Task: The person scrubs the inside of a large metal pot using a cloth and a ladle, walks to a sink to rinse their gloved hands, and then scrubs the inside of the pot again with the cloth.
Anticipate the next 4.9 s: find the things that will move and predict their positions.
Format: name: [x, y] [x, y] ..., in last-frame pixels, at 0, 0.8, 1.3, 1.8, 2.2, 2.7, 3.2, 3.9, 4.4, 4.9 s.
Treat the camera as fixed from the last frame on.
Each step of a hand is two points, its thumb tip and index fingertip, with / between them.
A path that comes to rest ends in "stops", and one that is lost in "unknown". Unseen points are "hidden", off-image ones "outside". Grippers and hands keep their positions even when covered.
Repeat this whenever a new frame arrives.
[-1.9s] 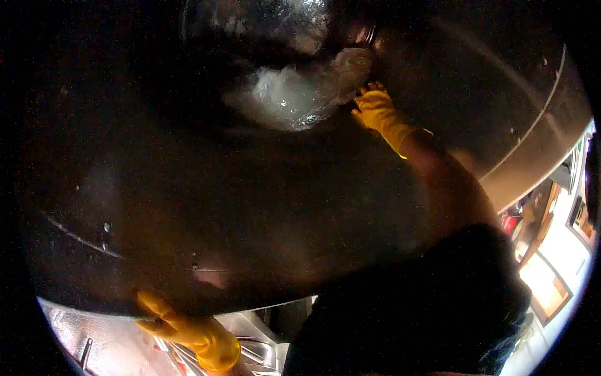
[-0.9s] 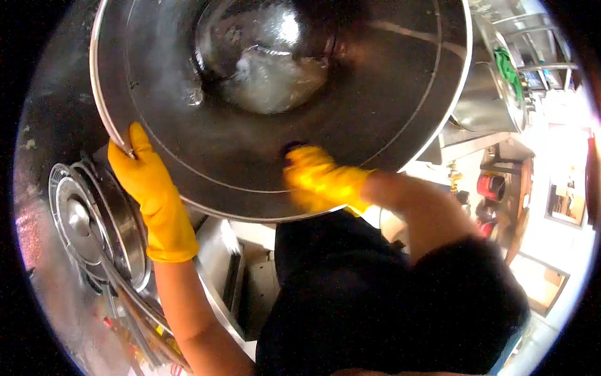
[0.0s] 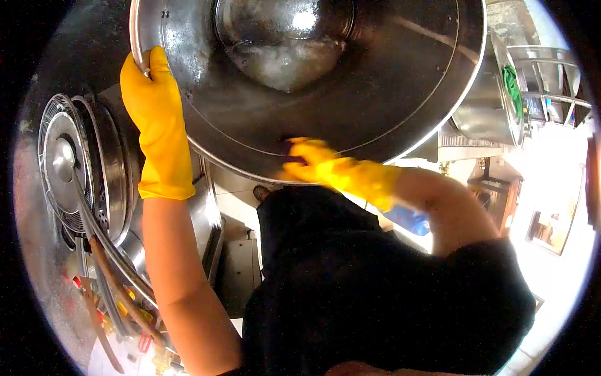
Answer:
large metal pot: [300, 61] [282, 2] outside [273, 10] [290, 3] [236, 14] outside [329, 8] outside outside
purple cloth: [291, 150] hidden hidden hidden [227, 82] [227, 3] outside [291, 126] outside outside
left hand: [160, 49]/[146, 50] [155, 54]/[136, 65] [154, 53]/[131, 59] [154, 63]/[137, 68] [157, 50]/[143, 58] [140, 64]/[125, 72] [151, 54]/[144, 54] [135, 67]/[143, 54] [152, 12]/[138, 9] [153, 14]/[137, 13]
right hand: [292, 168]/[292, 154] [345, 64]/[350, 52] [207, 32]/[204, 18] outside [236, 104]/[234, 97] [292, 78]/[300, 67] outside [282, 144]/[284, 134] outside outside

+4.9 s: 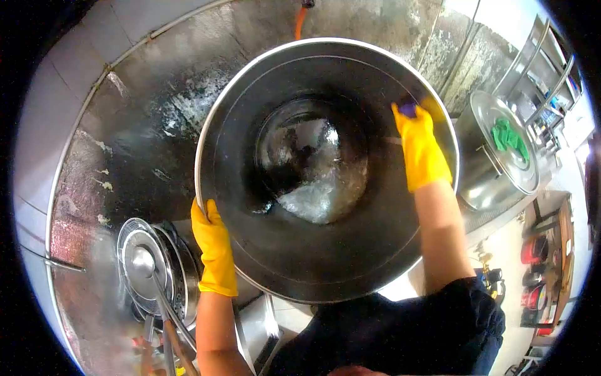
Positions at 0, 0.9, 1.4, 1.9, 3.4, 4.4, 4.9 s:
large metal pot: [326, 169] [319, 154] [320, 160] [304, 163] [313, 180] [328, 181] [322, 201]
purple cloth: [408, 109] [236, 188] [397, 129] [250, 158] [251, 164] [291, 232] [341, 190]
left hand: [211, 203]/[200, 197] [212, 203]/[201, 197] [211, 204]/[201, 199] [206, 219]/[194, 213] [224, 228]/[209, 223] [228, 225]/[214, 222] [185, 276]/[170, 267]
right hand: [412, 104]/[408, 98] [243, 194]/[238, 186] [398, 117]/[396, 110] [242, 168]/[246, 158] [245, 175]/[254, 161] [290, 241]/[292, 233] [341, 224]/[346, 220]

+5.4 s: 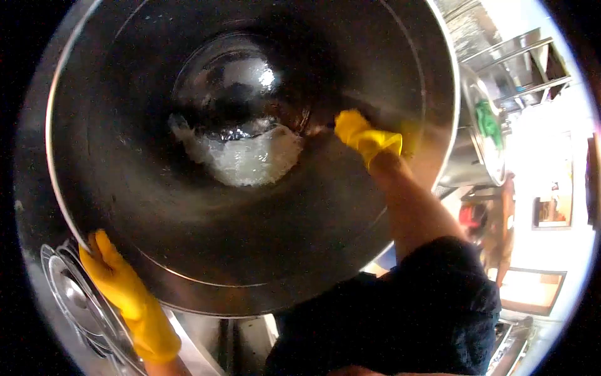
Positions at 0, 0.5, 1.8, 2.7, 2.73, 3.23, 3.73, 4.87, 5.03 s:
large metal pot: [252, 132] [256, 177] [240, 210] [238, 180] [243, 177] [252, 146] [231, 125] [275, 124] [274, 129]
purple cloth: [346, 107] [371, 140] [354, 202] outside [305, 4] [223, 233] [252, 181] [352, 41] outside
left hand: [100, 244]/[84, 239] [101, 230]/[89, 223] [99, 239]/[86, 226] [103, 239]/[87, 231] [105, 238]/[89, 229] [108, 242]/[93, 236] [103, 243]/[94, 242] [114, 244]/[101, 237] [110, 241]/[96, 236]
right hand: [340, 132]/[341, 131] [381, 148]/[385, 145] [373, 209]/[372, 202] [348, 35]/[336, 14] [363, 45]/[354, 25] [228, 242]/[226, 228] [260, 181]/[262, 173] [343, 41]/[349, 36] [218, 24]/[225, 12]

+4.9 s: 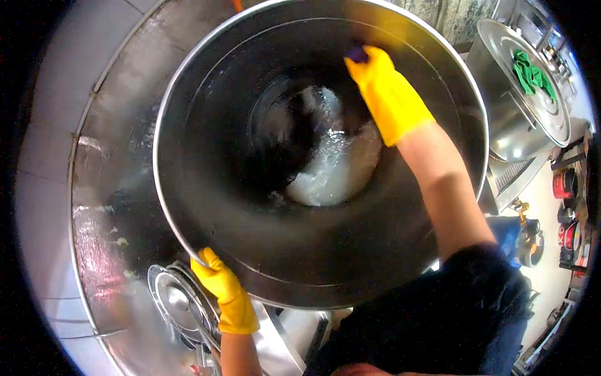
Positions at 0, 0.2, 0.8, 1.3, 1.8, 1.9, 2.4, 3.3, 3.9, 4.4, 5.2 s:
large metal pot: [319, 150] [316, 156] [321, 170] [308, 182] [304, 157] [300, 154] [292, 151] [294, 141] [285, 153] [297, 163] [324, 180]
purple cloth: [357, 55] [232, 74] [189, 104] [341, 27] [265, 220] [297, 217] [295, 168] [292, 73] [245, 106] [253, 136] [338, 117]
left hand: [209, 253]/[200, 249] [206, 251]/[196, 249] [206, 252]/[195, 250] [201, 257]/[191, 251] [206, 263]/[196, 255] [203, 267]/[196, 260] [198, 264]/[194, 264] [206, 270]/[198, 271] [209, 275]/[194, 281] [224, 278]/[211, 285] [246, 307]/[228, 311]
right hand: [349, 59]/[354, 51] [239, 100]/[241, 88] [201, 115]/[205, 101] [339, 43]/[335, 28] [263, 217]/[272, 207] [296, 219]/[305, 211] [342, 187]/[347, 181] [301, 78]/[302, 75] [246, 107]/[247, 100] [244, 151]/[252, 142] [295, 203]/[292, 196]

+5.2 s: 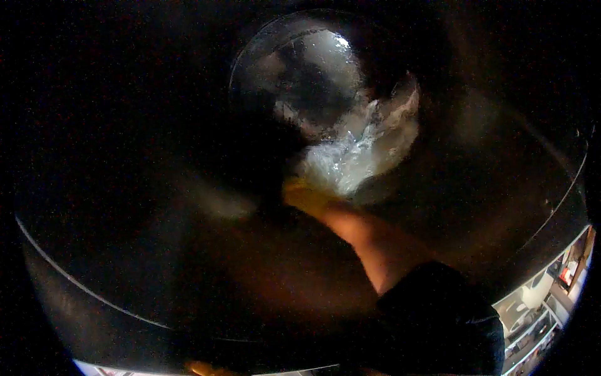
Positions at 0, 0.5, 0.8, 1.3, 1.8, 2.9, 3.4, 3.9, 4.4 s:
large metal pot: [305, 146] [324, 127] [325, 134] [326, 149] [336, 123] [319, 125] [260, 128] [273, 205] [291, 241]
purple cloth: [339, 49] [440, 57] [276, 12] outside outside hidden [323, 169] [404, 183] [395, 254]
left hand: [188, 340]/[172, 337] [212, 355]/[201, 347] [211, 360]/[198, 343] [202, 355]/[194, 355] [184, 329]/[168, 324] [134, 316]/[129, 311] [121, 277]/[119, 270] [126, 278]/[119, 271] [121, 271]/[115, 261]
right hand: [261, 173]/[259, 163] [413, 25]/[418, 20] [267, 24]/[268, 9] [330, 182]/[327, 168] [376, 20]/[370, 1] [398, 103]/[398, 92] [320, 195]/[318, 177] [414, 191]/[419, 174] [386, 278]/[391, 259]

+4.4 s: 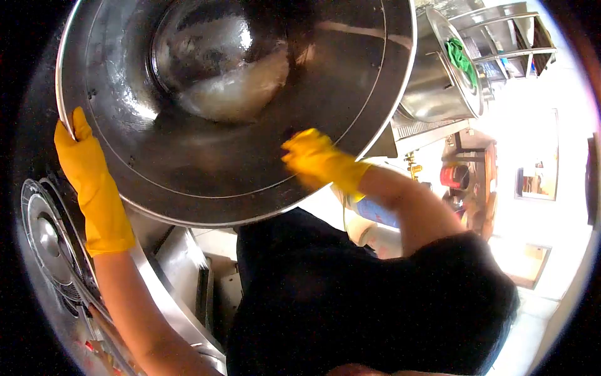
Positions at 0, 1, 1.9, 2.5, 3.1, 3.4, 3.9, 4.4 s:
large metal pot: [235, 85] [224, 63] [208, 61] [216, 38] [236, 26] [230, 30] [204, 50] [224, 28]
purple cloth: [292, 137] [285, 91] [223, 119] outside outside [136, 101] [123, 82] [111, 61]
left hand: [79, 113]/[71, 112] [77, 113]/[66, 116] [76, 148]/[68, 157] [84, 162]/[72, 169] [91, 131]/[80, 133] [90, 131]/[80, 135] [76, 151]/[66, 171] [73, 138]/[66, 144]
right hand: [289, 158]/[289, 147] [284, 88]/[290, 85] [221, 102]/[226, 93] outside outside [146, 112]/[140, 95] [259, 91]/[262, 86] [112, 45]/[120, 40]

